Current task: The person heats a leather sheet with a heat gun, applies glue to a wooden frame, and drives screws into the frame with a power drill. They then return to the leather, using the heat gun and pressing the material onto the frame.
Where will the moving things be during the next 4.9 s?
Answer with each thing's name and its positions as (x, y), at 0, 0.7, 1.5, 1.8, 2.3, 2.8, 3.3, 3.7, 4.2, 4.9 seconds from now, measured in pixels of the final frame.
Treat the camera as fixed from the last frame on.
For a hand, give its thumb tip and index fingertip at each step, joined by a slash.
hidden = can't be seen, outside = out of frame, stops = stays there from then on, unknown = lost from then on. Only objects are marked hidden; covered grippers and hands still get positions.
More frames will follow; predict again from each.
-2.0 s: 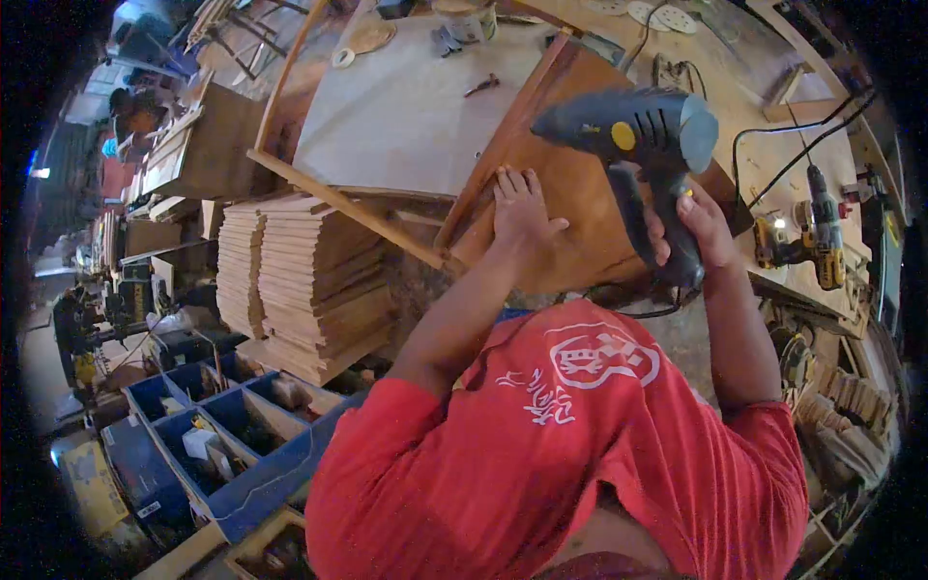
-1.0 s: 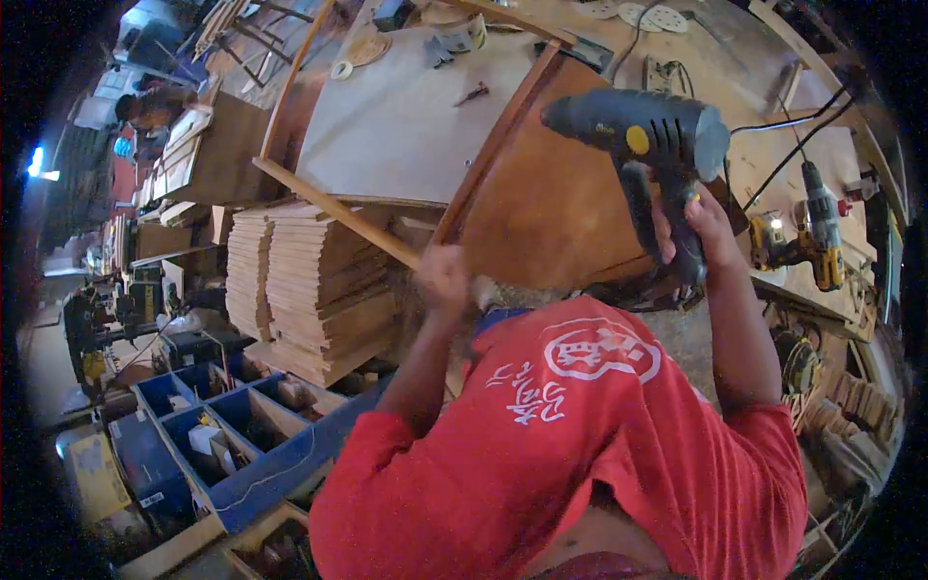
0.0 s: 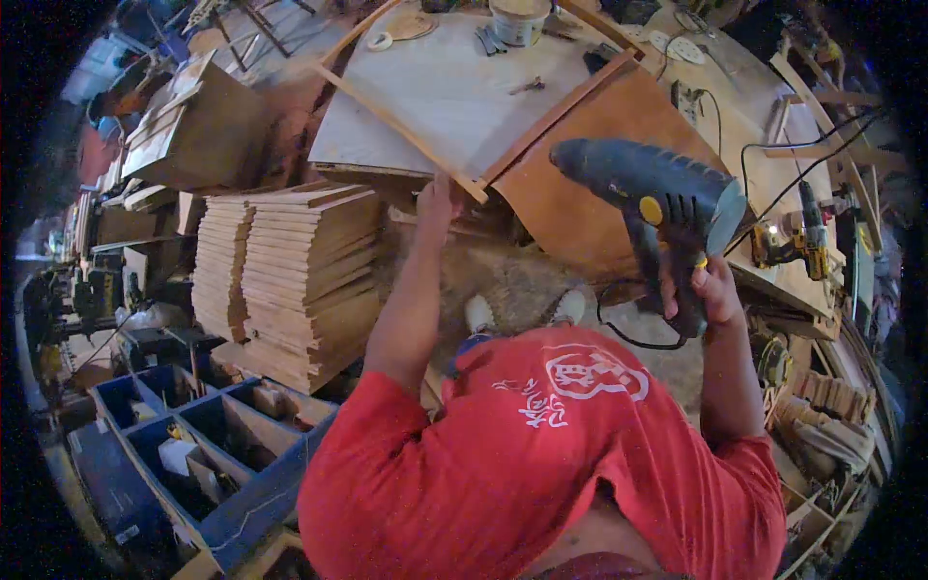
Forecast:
dark blue heat gun: (667, 210) (641, 144) (674, 126) (684, 116) (699, 101) (707, 84) (678, 107) (623, 163) (629, 156) (708, 86)
wooden chair frame: (555, 116) (536, 135) (548, 127) (550, 125) (554, 122) (556, 121) (552, 122) (534, 140) (531, 139) (550, 126)
brown leather sheet: (602, 203) (600, 196) (606, 192) (608, 192) (613, 187) (616, 186) (609, 186) (598, 209) (594, 208) (618, 185)
left hand: (444, 174)/(458, 187) (557, 220)/(541, 223) stops
right hand: (703, 271)/(668, 237) (694, 180)/(661, 176) (710, 162)/(686, 153) (714, 151)/(696, 151) (722, 128)/(703, 128) (726, 102)/(712, 106) (709, 128)/(686, 134) (670, 187)/(637, 190) (674, 180)/(642, 181) (730, 109)/(709, 112)

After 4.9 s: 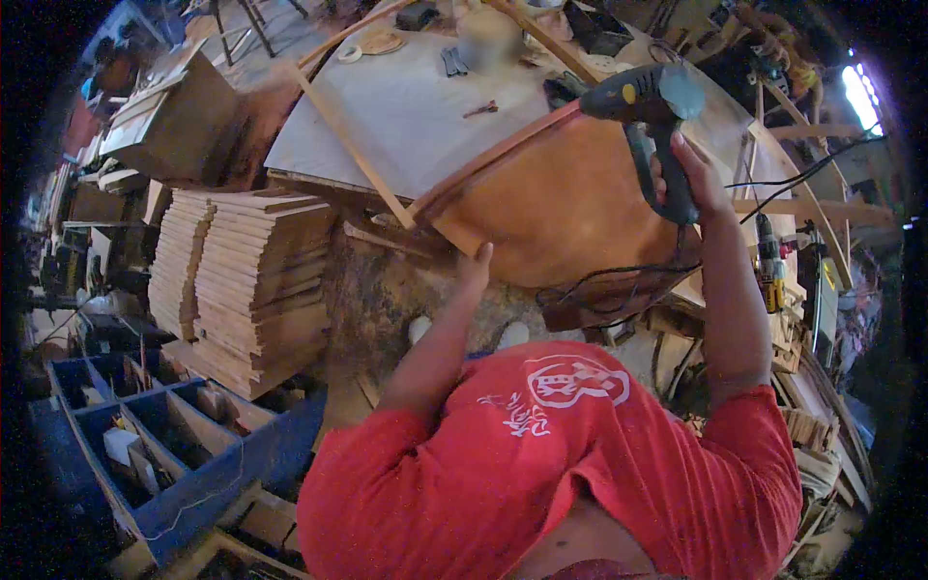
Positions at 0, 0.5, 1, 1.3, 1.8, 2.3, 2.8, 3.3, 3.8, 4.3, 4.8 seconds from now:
dark blue heat gun: (651, 109) (692, 117) (722, 130) (677, 88) (682, 96) (676, 111) (687, 95) stops
wooden chair frame: (500, 151) (505, 145) (505, 145) (517, 135) (521, 149) (521, 135) (513, 136) (515, 126) (505, 114) (510, 107) (514, 102)
brown leather sheet: (566, 213) (562, 205) (562, 205) (572, 200) (572, 216) (563, 210) (552, 208) (530, 207) (535, 194) (541, 187) (577, 173)
left hand: (491, 245)/(482, 242) (486, 270)/(479, 265) (476, 266)/(470, 262) (453, 197)/(448, 188) (454, 196)/(449, 177) (524, 144)/(508, 141) (528, 151)/(505, 144) (535, 138)/(514, 134) (502, 127)/(485, 123) (530, 129)/(516, 120) (535, 112)/(537, 113)
right hand: (676, 133)/(655, 138) (704, 146)/(689, 140) (710, 170)/(720, 137) (680, 132)/(687, 104) (685, 131)/(693, 110) (675, 140)/(681, 129) (680, 107)/(693, 97) (587, 108)/(615, 113) (583, 88)/(603, 87) (600, 93)/(631, 86) (549, 113)/(585, 110)

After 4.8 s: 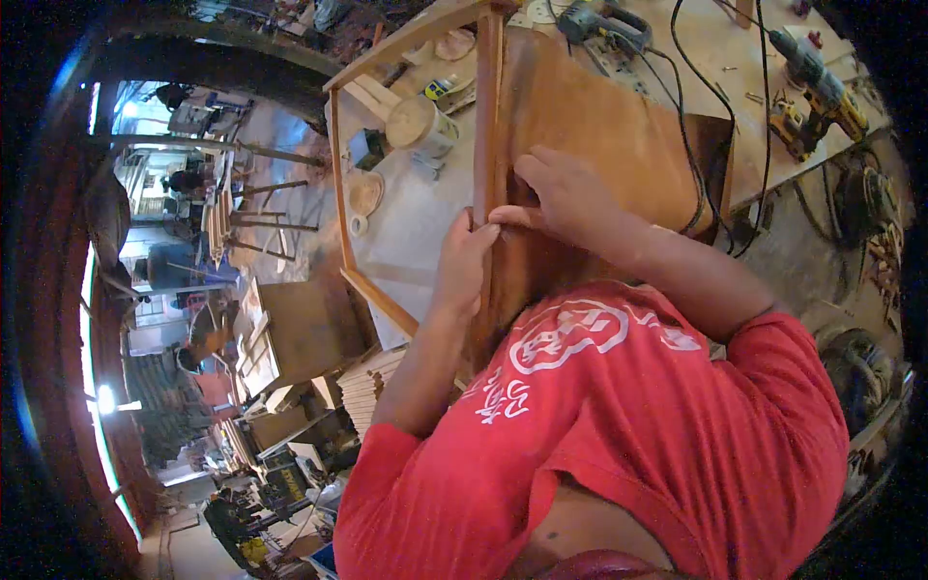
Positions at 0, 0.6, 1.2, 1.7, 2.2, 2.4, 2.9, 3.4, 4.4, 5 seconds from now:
wooden chair frame: (489, 174) (481, 168) (469, 173) (470, 147) (492, 121) (488, 125) (478, 130) (477, 128) (480, 131) (485, 130)
brown leather sheet: (597, 167) (581, 194) (570, 190) (570, 195) (579, 183) (577, 190) (570, 200) (570, 202) (580, 200) (585, 196)
left hand: (494, 223)/(499, 212) (500, 239)/(490, 235) (493, 274)/(488, 256) (493, 219)/(484, 215) (513, 185)/(503, 187) (510, 191)/(499, 191) (504, 200)/(494, 204) (501, 200)/(494, 202) stops
right hand: (503, 218)/(528, 170) (501, 65)/(529, 44) (475, 94)/(467, 75) (442, 32)/outside (425, 6)/(438, 0) (418, 9)/(430, 15) (415, 20)/(425, 10) (404, 16)/(416, 12) (415, 29)/(427, 19) (422, 16)/(430, 26)

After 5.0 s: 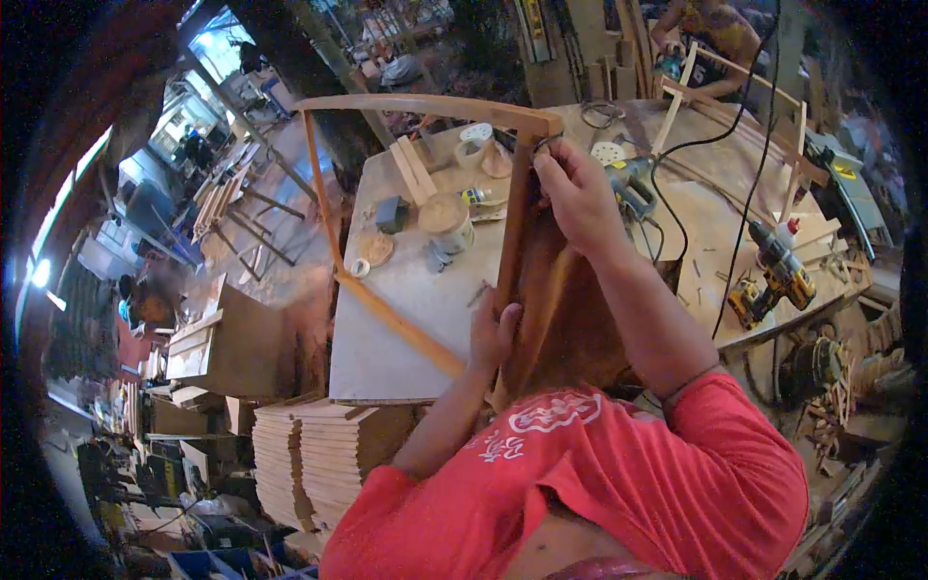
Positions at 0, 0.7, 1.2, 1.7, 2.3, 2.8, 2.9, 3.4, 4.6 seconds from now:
wooden chair frame: (512, 246) (519, 240) (521, 241) (523, 241) (526, 240) (526, 239) (527, 239) (532, 238) (536, 242)
left hand: (515, 305)/(508, 300) (519, 297)/(511, 297) (519, 301)/(509, 297) (521, 299)/(511, 296) (524, 298)/(515, 294) (523, 299)/(515, 294) (523, 298)/(517, 292) (528, 296)/(518, 289) (531, 294)/(522, 288)
right hand: (539, 157)/(537, 164) (545, 167)/(550, 169) (546, 167)/(545, 166) (552, 175)/(557, 163) (550, 169)/(551, 179) (553, 194)/(559, 180) (552, 194)/(560, 182) (554, 179)/(561, 182) (558, 209)/(567, 193)

